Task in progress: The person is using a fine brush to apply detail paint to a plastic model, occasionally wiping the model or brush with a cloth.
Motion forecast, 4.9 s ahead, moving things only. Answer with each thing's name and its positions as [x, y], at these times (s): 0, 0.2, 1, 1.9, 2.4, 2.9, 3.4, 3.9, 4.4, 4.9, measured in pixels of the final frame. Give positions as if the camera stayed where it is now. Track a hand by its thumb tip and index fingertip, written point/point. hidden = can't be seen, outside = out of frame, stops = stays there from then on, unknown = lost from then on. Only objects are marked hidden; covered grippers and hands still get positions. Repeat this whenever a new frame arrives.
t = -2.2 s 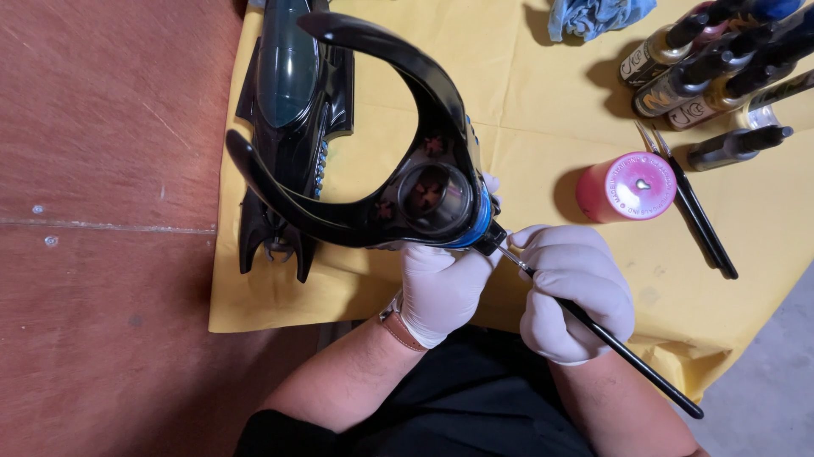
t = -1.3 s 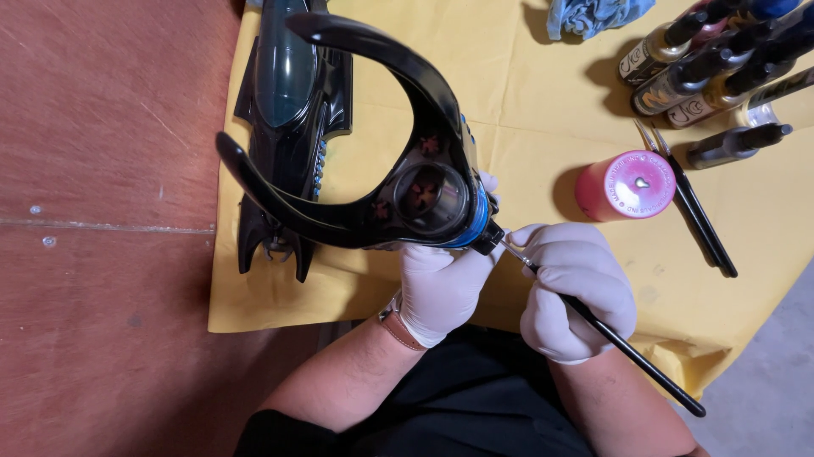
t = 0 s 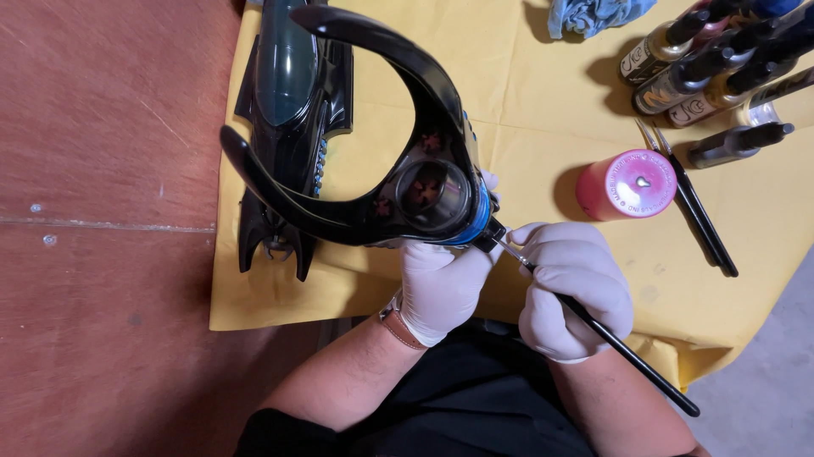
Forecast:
black and blue pronged plastic model: [439, 201] [437, 201] [439, 199] [439, 200] [439, 200] [439, 200] [420, 198] [406, 190] [403, 157] [418, 173]
fine black-handled paintbrush: [594, 325] [594, 325] [595, 323] [596, 326] [598, 324] [600, 324] [700, 332] [766, 284] [710, 338] [607, 336]
left hand: [505, 229]/[485, 188] [504, 229]/[483, 191] [504, 228]/[486, 191] [504, 229]/[487, 195] [507, 231]/[482, 189] [506, 233]/[484, 191] [509, 230]/[479, 185] [503, 230]/[473, 183] [505, 229]/[460, 169] [504, 226]/[474, 180]
right hand: [543, 274]/[545, 280] [542, 273]/[541, 281] [543, 272]/[548, 276] [544, 273]/[547, 280] [545, 276]/[548, 280] [548, 273]/[548, 279] [639, 278]/[662, 281] [703, 231]/[706, 228] [629, 278]/[648, 278] [546, 279]/[556, 291]

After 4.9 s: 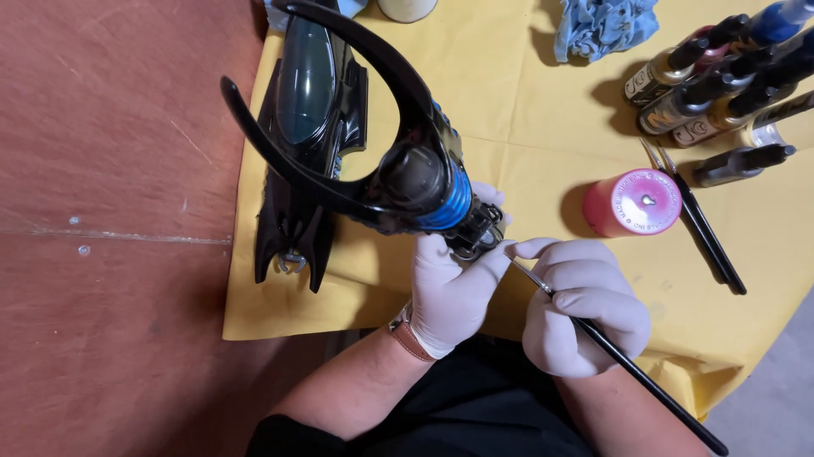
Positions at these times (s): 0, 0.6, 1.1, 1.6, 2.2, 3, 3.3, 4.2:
black and blue pronged plastic model: [430, 190] [444, 202] [439, 200] stops
fine black-handled paintbrush: [614, 353] [609, 339] [601, 341] stops
right hand: [555, 296]/[564, 307] [546, 284]/[555, 290] [539, 280]/[547, 288] stops

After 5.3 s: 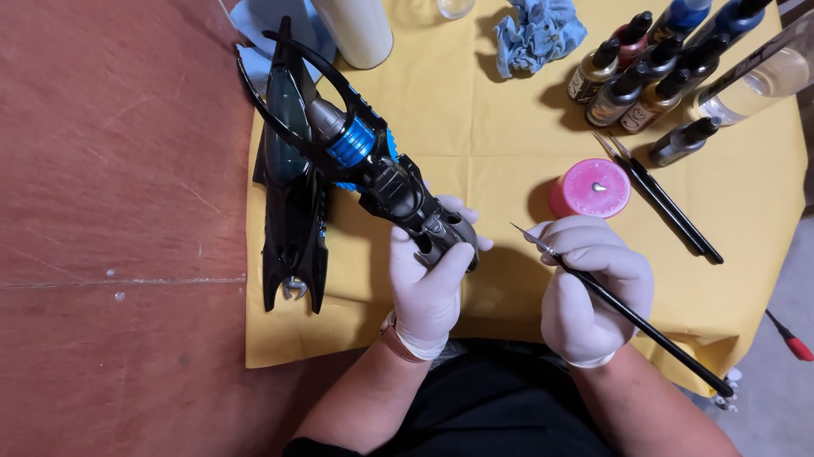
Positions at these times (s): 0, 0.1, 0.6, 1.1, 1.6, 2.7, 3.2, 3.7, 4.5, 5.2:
black and blue pronged plastic model: [379, 175] [379, 175] [388, 173] [406, 177] [413, 169] [413, 187] [412, 184] [409, 177] [453, 240] [428, 268]
fine black-handled paintbrush: [619, 306] [621, 304] [669, 307] [726, 254] [722, 254] [675, 283] [651, 280] [658, 303] [743, 276] [643, 288]
left hand: [475, 243]/[442, 204] [474, 242]/[440, 204] [470, 248]/[448, 209] [474, 257]/[460, 224] [476, 257]/[459, 219] [470, 273]/[454, 220] [465, 274]/[449, 220] [441, 276]/[444, 217] [449, 339]/[455, 279] [399, 341]/[431, 309]
right hand: [566, 279]/[574, 266] [567, 275]/[574, 263] [612, 266]/[629, 257] [659, 221]/[665, 213] [655, 222]/[662, 213] [622, 276]/[644, 245] [591, 260]/[620, 248] [586, 285]/[602, 271] [730, 297]/[769, 283] [595, 272]/[617, 264]

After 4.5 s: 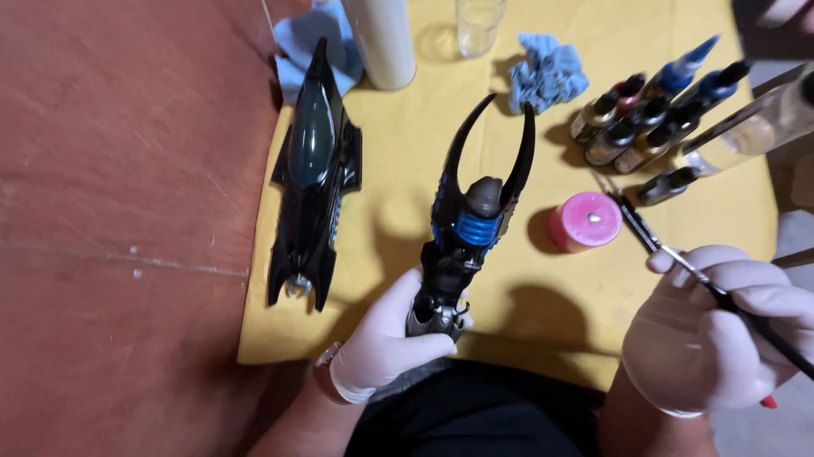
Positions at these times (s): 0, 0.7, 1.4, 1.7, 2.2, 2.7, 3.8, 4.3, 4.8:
black and blue pronged plastic model: [463, 250] [437, 274] [437, 270] [447, 271] [446, 268] [440, 260] [444, 250] stops
fine black-handled paintbrush: [722, 298] [634, 307] [630, 310] [630, 309] [630, 308] [621, 314] [622, 318] stops
left hand: [452, 342]/[462, 286] [406, 340]/[435, 315] [407, 339]/[432, 307] [431, 346]/[442, 307] [414, 332]/[434, 313] [385, 308]/[417, 298] [385, 290]/[429, 288] [391, 292]/[429, 287] [403, 306]/[435, 297]
right hand: [711, 316]/[744, 305] [591, 290]/[612, 284] [590, 294]/[612, 286] [591, 294]/[612, 286] [592, 294]/[614, 289] [588, 305]/[609, 298] [588, 311]/[599, 295] stops

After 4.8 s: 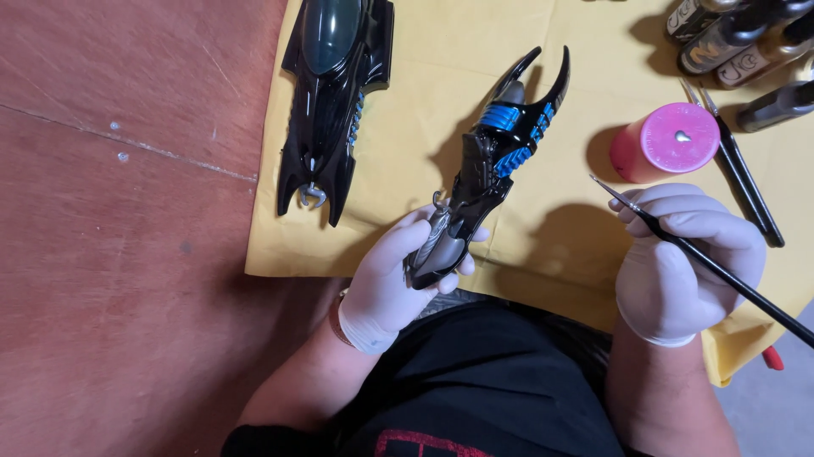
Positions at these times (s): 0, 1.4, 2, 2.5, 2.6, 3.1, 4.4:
black and blue pronged plastic model: [483, 169] [439, 187] [441, 190] [472, 231] [484, 229] [546, 189] [544, 151]
fine black-handled paintbrush: [706, 261] [696, 252] [699, 254] [739, 260] [753, 259] [800, 278] [749, 262]
left hand: [429, 225]/[465, 219] [390, 269]/[389, 216] [376, 262]/[372, 211] [341, 229]/[390, 206] [350, 216]/[404, 198] [447, 199]/[429, 110] [527, 168]/[468, 94]
right hand: [657, 245]/[675, 227] [655, 241]/[674, 223] [656, 243]/[675, 225] [643, 300]/[717, 219] [650, 306]/[736, 220] [710, 286]/[810, 219] [670, 248]/[775, 208]

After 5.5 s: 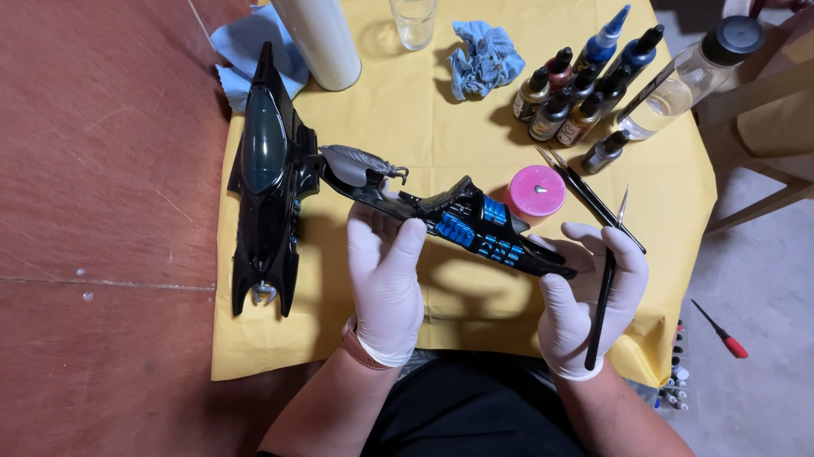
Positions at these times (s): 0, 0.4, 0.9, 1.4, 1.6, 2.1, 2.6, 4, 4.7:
black and blue pronged plastic model: [445, 217] [445, 217] [446, 218] [446, 219] [447, 219] [448, 205] [437, 209] [411, 203] [403, 205]
fine black-handled paintbrush: [607, 279] [609, 279] [608, 281] [609, 281] [610, 281] [610, 281] [583, 316] [559, 316] [616, 294]
left hand: [426, 221]/[382, 189] [428, 225]/[379, 193] [426, 225]/[378, 194] [428, 225]/[379, 196] [428, 225]/[379, 196] [403, 193]/[392, 163] [387, 178]/[419, 155] [375, 180]/[400, 158] [373, 186]/[389, 166]
right hand: [543, 275]/[611, 234] [548, 274]/[615, 233] [548, 276]/[616, 233] [547, 276]/[616, 233] [548, 275]/[615, 234] [538, 280]/[622, 239] [481, 331]/[581, 299] [506, 294]/[514, 286] [567, 260]/[574, 251]

